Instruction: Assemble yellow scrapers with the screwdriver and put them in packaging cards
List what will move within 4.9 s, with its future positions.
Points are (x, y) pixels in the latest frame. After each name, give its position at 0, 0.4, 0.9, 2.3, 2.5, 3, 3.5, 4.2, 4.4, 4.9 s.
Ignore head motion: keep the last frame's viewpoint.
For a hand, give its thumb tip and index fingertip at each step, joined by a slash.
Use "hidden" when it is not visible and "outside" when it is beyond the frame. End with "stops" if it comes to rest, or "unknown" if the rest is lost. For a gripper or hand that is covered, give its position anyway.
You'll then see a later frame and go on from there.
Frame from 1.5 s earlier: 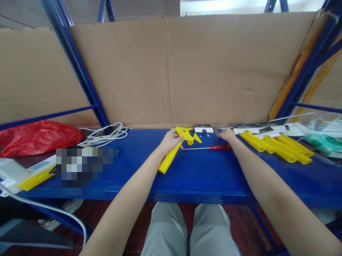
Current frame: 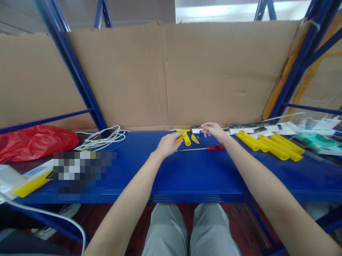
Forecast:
yellow scraper: (177, 140) (164, 146) (161, 148) (180, 137) (185, 133) (175, 133) (177, 133) (182, 136) stops
small yellow clamp plate: hidden (185, 138) (196, 137) hidden (195, 138) stops
left hand: (181, 140)/(185, 134) (181, 142)/(187, 136) (176, 141)/(177, 138) (180, 141)/(184, 132) (181, 143)/(186, 130) (174, 139)/(174, 130) (178, 138)/(175, 134) (182, 136)/(181, 136) (179, 134)/(179, 132) (172, 138)/(174, 134)
right hand: (202, 127)/(199, 128) (191, 139)/(188, 141) (199, 139)/(198, 137) (189, 134)/(190, 136) (199, 123)/(200, 126) (204, 125)/(202, 127) (204, 125)/(202, 128) (204, 125)/(202, 128) (214, 126)/(212, 127) (240, 135)/(244, 132)

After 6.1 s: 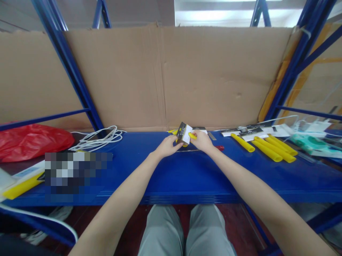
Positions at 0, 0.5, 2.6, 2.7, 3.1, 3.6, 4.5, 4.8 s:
yellow scraper: (191, 136) (177, 129) (160, 138) (156, 137) (164, 142) (165, 143) (164, 143) (161, 143)
black and white packaging card: (184, 133) (186, 131) (180, 130) (179, 127) (199, 125) (198, 131) stops
left hand: (182, 143)/(184, 140) (185, 136)/(188, 132) (158, 132)/(154, 128) (155, 133)/(152, 129) (164, 135)/(162, 130) (165, 137)/(159, 131) (165, 135)/(167, 133) (166, 133)/(166, 131)
right hand: (191, 137)/(190, 136) (184, 139)/(185, 136) (186, 126)/(188, 131) (189, 125)/(190, 129) (207, 126)/(214, 118) (205, 127)/(204, 121) (200, 132)/(202, 130) (203, 130)/(202, 128)

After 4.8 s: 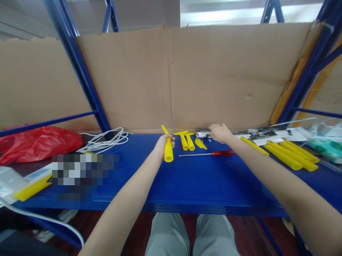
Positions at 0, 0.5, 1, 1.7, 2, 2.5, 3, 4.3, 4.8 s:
yellow scraper: (168, 147) (165, 152) (162, 156) stops
red-handled screwdriver: (211, 154) (211, 154) (212, 156) (209, 149) (210, 147) stops
left hand: (172, 136)/(172, 134) (174, 141)/(174, 140) (174, 147)/(175, 145) (172, 146)/(173, 143) (174, 147)/(174, 143) stops
right hand: (210, 133)/(209, 131) (214, 146)/(215, 148) (211, 155)/(213, 155) (207, 151)/(211, 151) (208, 149)/(212, 149) (209, 148)/(212, 149) (208, 148)/(213, 149) (209, 148)/(213, 149) (209, 148)/(211, 146)

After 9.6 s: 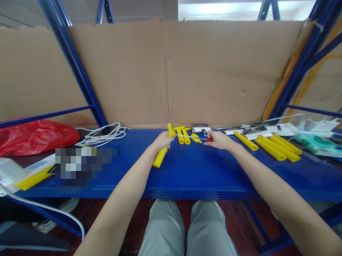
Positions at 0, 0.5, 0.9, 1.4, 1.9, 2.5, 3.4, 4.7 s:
red-handled screwdriver: (204, 139) (204, 139) (204, 139) (204, 139) (205, 139) (204, 141) (205, 141) (206, 146)
right hand: (205, 143)/(208, 140) (206, 142)/(207, 138) (205, 142)/(207, 141) (206, 143)/(208, 141) (206, 144)/(209, 141) (205, 145)/(208, 143) (205, 145)/(209, 142) (209, 148)/(209, 147)

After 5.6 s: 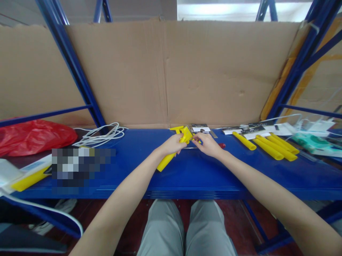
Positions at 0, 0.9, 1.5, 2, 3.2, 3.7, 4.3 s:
small screw: hidden (193, 141) (194, 142) (196, 143) (204, 134) (204, 135) hidden
right hand: (193, 141)/(192, 141) (194, 141)/(194, 143) (195, 143)/(195, 144) (197, 143)/(197, 144) (205, 135)/(205, 138) (206, 136)/(206, 137) (202, 139)/(198, 140)

